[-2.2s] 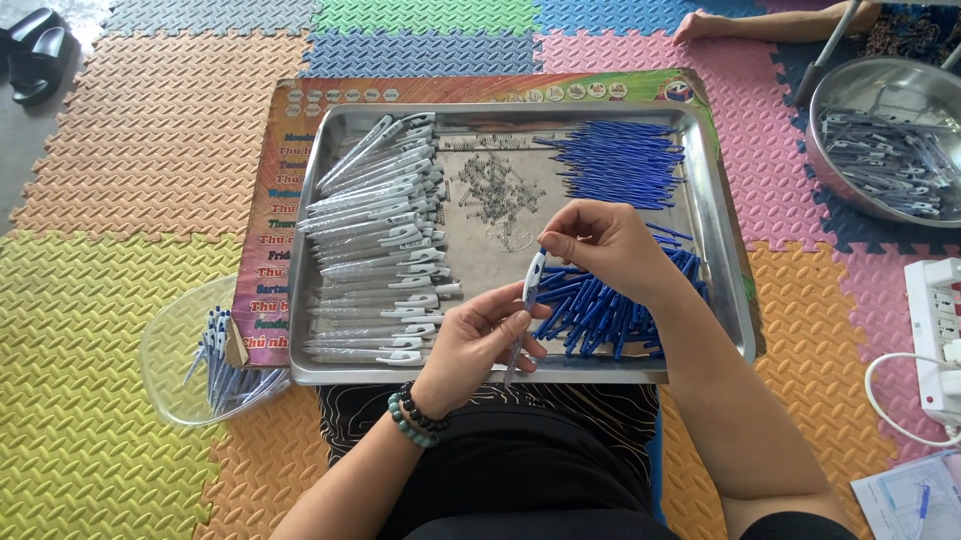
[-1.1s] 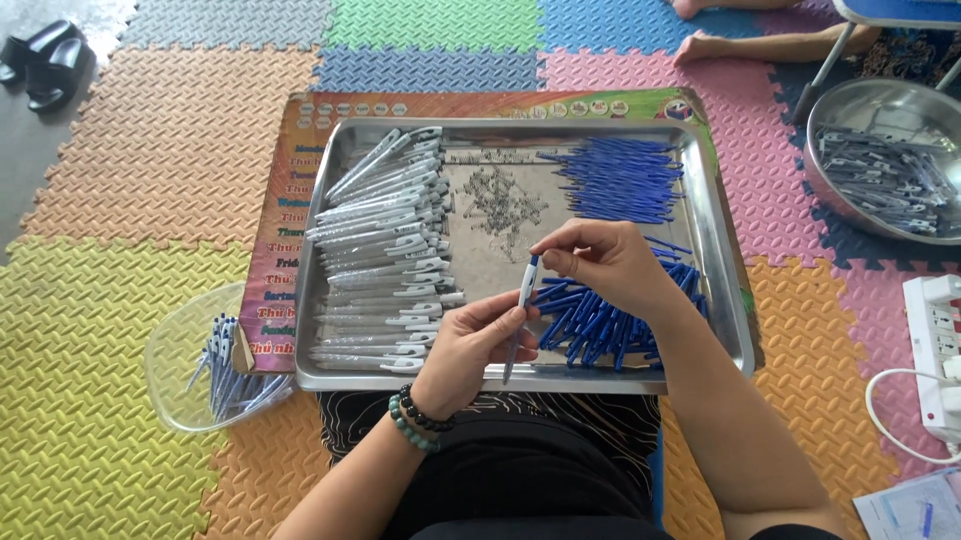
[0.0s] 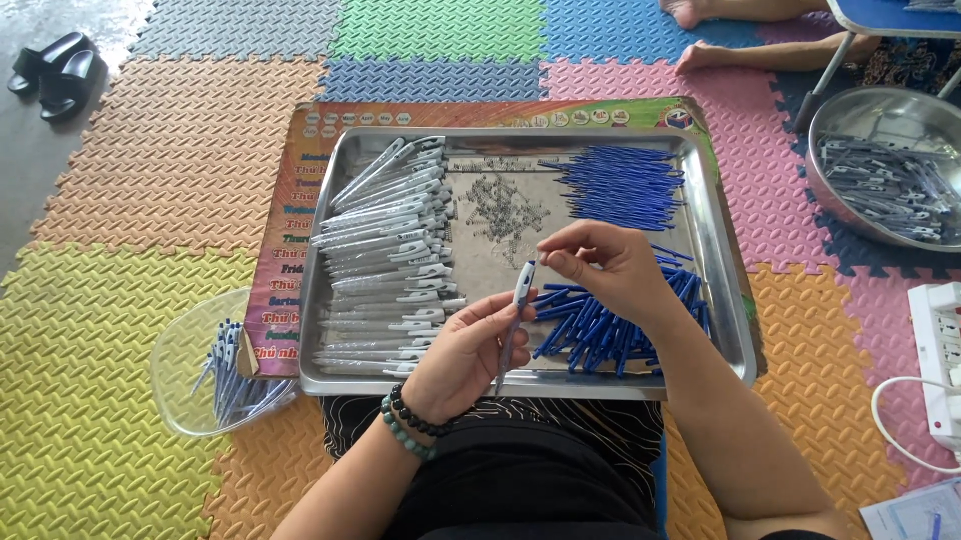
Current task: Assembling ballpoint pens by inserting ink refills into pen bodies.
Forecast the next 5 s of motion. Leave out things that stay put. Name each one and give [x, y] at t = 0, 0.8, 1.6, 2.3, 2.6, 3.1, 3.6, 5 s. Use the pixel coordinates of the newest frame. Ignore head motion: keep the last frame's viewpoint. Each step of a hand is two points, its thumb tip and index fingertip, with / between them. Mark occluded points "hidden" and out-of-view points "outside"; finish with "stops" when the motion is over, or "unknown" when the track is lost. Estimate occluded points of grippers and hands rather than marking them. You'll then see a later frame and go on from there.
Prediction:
white and blue click pen: [515, 321] [495, 315] hidden hidden hidden hidden hidden hidden
clear pen barrel with white clip: [404, 307] [404, 307] [404, 307] [480, 309] [517, 310] [517, 317] [505, 324] [490, 304]
small metal spring: hidden hidden hidden [533, 232] [551, 235] [525, 264] hidden hidden
left hand: [511, 307]/[530, 289] [486, 321]/[502, 288] [302, 297]/[308, 274] [476, 286]/[487, 271] [520, 297]/[526, 254] [527, 309]/[529, 277] [513, 333]/[510, 289] [506, 315]/[501, 287]
right hand: [551, 258]/[543, 248] [565, 239]/[558, 226] [513, 260]/[515, 247] [539, 242]/[533, 224] [560, 238]/[562, 218] [534, 275]/[533, 257] [607, 234]/[607, 228] [513, 307]/[520, 300]

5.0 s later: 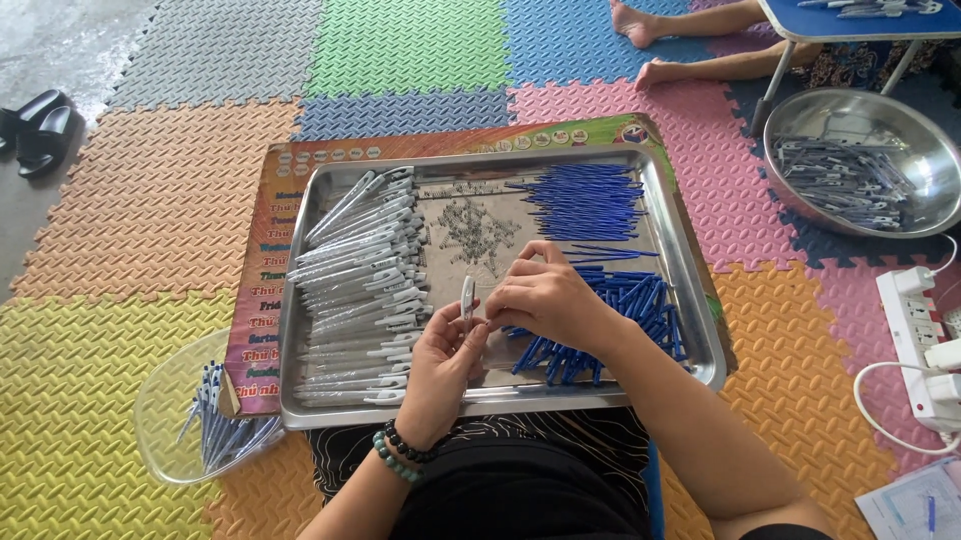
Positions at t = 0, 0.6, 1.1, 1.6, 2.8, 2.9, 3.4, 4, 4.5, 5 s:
clear pen barrel with white clip: [466, 322] [476, 324] [490, 330] [492, 331] [463, 326] [467, 326] [487, 334] stops
thin blue ink refill: hidden [511, 277] [537, 256] [509, 291] hidden hidden hidden hidden hidden hidden
blue plastic pen plunger: hidden hidden hidden hidden hidden [519, 314] [514, 267] [521, 243] [517, 280] [513, 268]
left hand: [483, 332]/[478, 305] [487, 335]/[488, 306] [488, 338]/[501, 314] [485, 335]/[500, 311] [457, 324]/[456, 294] [460, 322]/[459, 292] [484, 332]/[490, 302] stops
right hand: [488, 324]/[494, 317] [538, 247]/[535, 240] [575, 217]/[571, 210] [523, 258]/[521, 250] [519, 295]/[525, 291] [509, 328]/[514, 314] [519, 259]/[513, 232] [526, 248]/[511, 231] [526, 275]/[512, 272] [520, 256]/[513, 239]

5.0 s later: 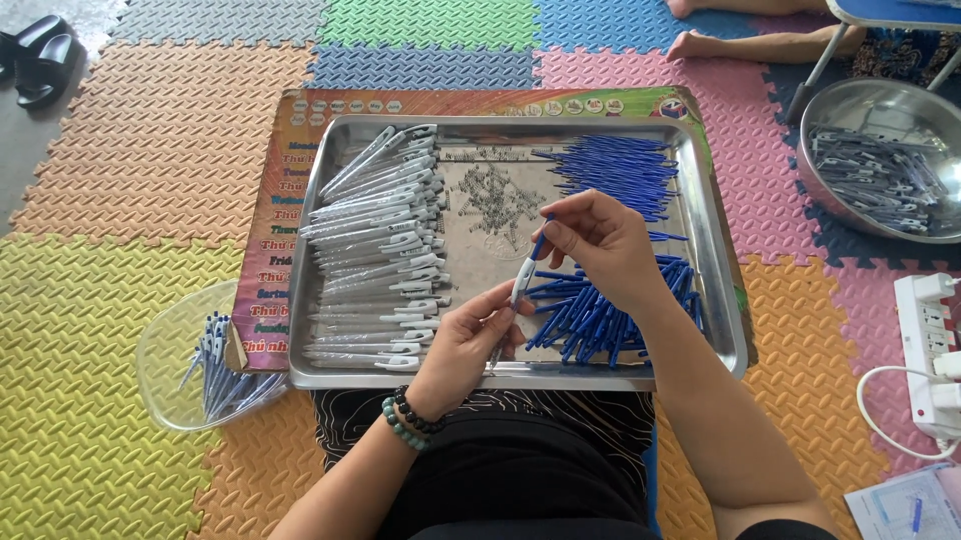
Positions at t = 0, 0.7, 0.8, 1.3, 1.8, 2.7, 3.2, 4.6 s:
left hand: [507, 311]/[519, 276] [503, 308]/[514, 276] [504, 308]/[515, 277] [504, 308]/[514, 278] [502, 307]/[513, 278] [248, 288]/[237, 266] [378, 288]/[387, 272] [512, 319]/[518, 289]
right hand: [550, 229]/[544, 212] [541, 240]/[530, 229] [543, 244]/[530, 232] [537, 253]/[530, 248] [549, 230]/[544, 221] [522, 251]/[519, 238] [535, 247]/[525, 237] [544, 254]/[542, 236]

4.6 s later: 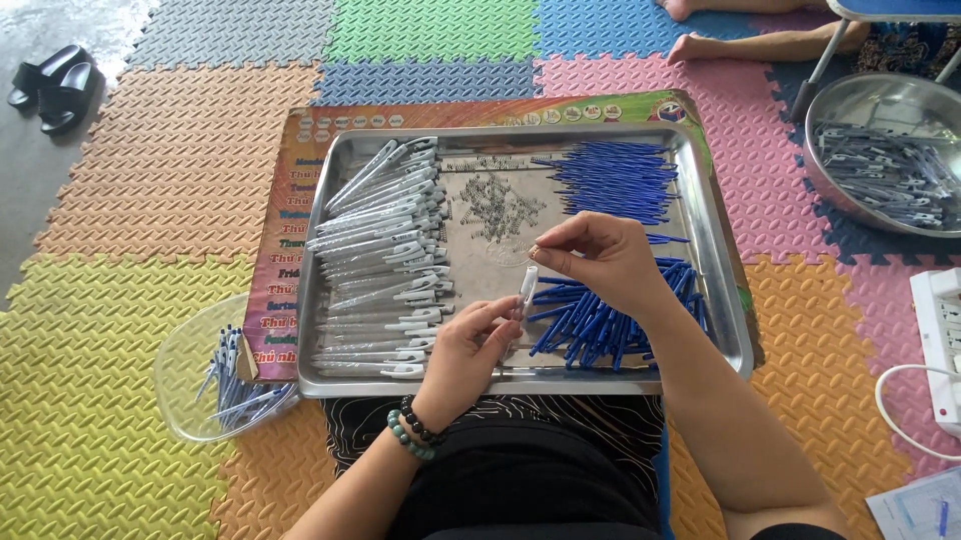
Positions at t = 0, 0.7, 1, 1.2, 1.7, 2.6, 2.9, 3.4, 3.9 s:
clear pen barrel with white clip: [518, 315] [516, 314] [498, 301] [497, 299] [502, 309] [508, 312] [516, 313] [517, 316] [508, 308]
thin blue ink refill: hidden hidden hidden hidden [616, 232] [583, 216] [574, 216] [548, 249] [511, 297]
left hand: [515, 326]/[520, 296] [513, 325]/[517, 293] [491, 310]/[495, 278] [495, 313]/[493, 278] [503, 323]/[502, 282] [504, 327]/[511, 293] [509, 330]/[518, 298] [512, 330]/[521, 298] [500, 323]/[508, 291]
right hand: [544, 261]/[541, 243] [543, 268]/[541, 259] [609, 247]/[606, 244] [603, 272]/[598, 268] [626, 235]/[622, 231] [581, 225]/[572, 212] [577, 214]/[570, 194] [552, 239]/[569, 170] [546, 263]/[548, 267]

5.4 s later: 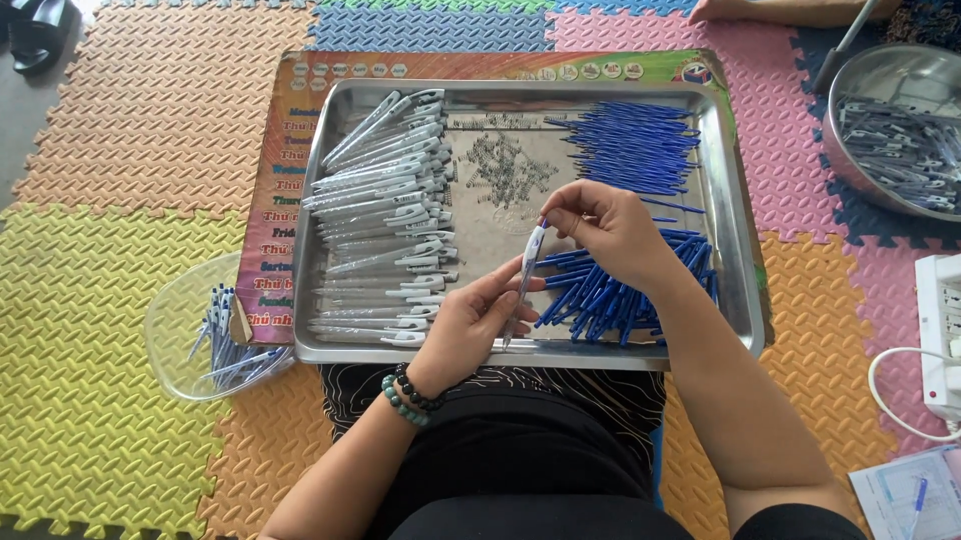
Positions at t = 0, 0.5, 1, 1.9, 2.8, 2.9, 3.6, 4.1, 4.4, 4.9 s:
clear pen barrel with white clip: [522, 283] [522, 284] [510, 278] [523, 286] [521, 286] [521, 285] [518, 286] [521, 283] [478, 269] [199, 279]
blue plastic pen plunger: hidden hidden [576, 254] [570, 227] [546, 227] [546, 228] [544, 231] [543, 233] [494, 210] hidden
left hand: [512, 294]/[524, 252] [515, 295]/[524, 249] [508, 290]/[508, 246] [511, 300]/[528, 260] [510, 300]/[523, 258] [511, 299]/[522, 256] [508, 297]/[521, 256] [512, 299]/[523, 257] [465, 293]/[470, 242] [184, 291]/[165, 259]
right hand: [552, 212]/[545, 209] [552, 217]/[536, 218] [569, 257]/[574, 253] [570, 225]/[567, 211] [558, 218]/[548, 206] [558, 219]/[545, 209] [551, 227]/[544, 231] [568, 199]/[558, 192] [589, 187]/[588, 186] [543, 227]/[533, 212]

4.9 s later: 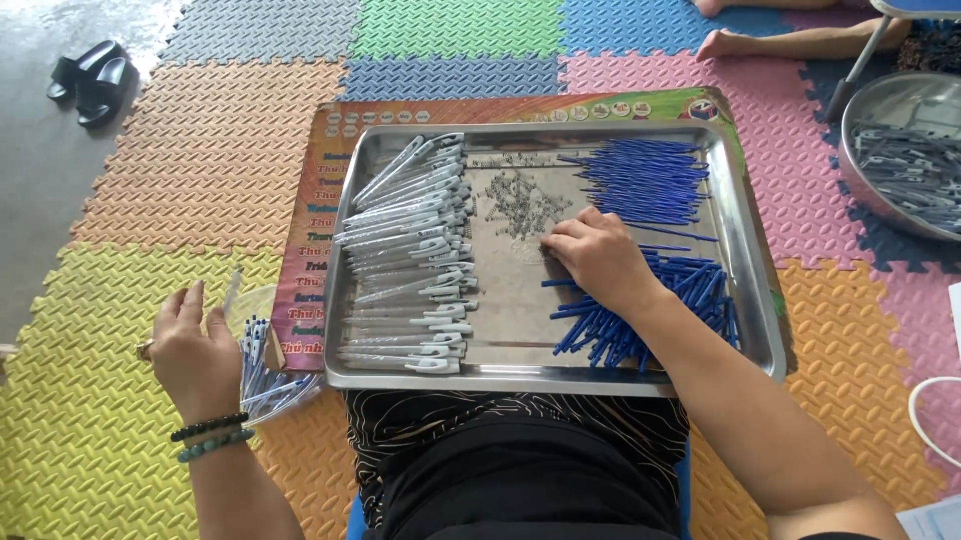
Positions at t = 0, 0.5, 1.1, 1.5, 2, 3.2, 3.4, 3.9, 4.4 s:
thin blue ink refill: hidden hidden hidden hidden [620, 213] [584, 230] [582, 234] [556, 264] hidden
small metal spring: hidden [562, 205] [557, 240] [554, 245] hidden hidden hidden hidden hidden
left hand: [214, 314]/[198, 284] [393, 294]/[408, 279] [530, 323]/[535, 294] [530, 322]/[535, 293] [521, 323]/[530, 293] stops
right hand: [553, 253]/[543, 238] [571, 222]/[566, 212] [563, 238]/[566, 219] [562, 246]/[568, 228] [602, 222]/[599, 214] [595, 217]/[580, 213] [597, 217]/[581, 212] [582, 230]/[559, 228] [567, 251]/[544, 244]

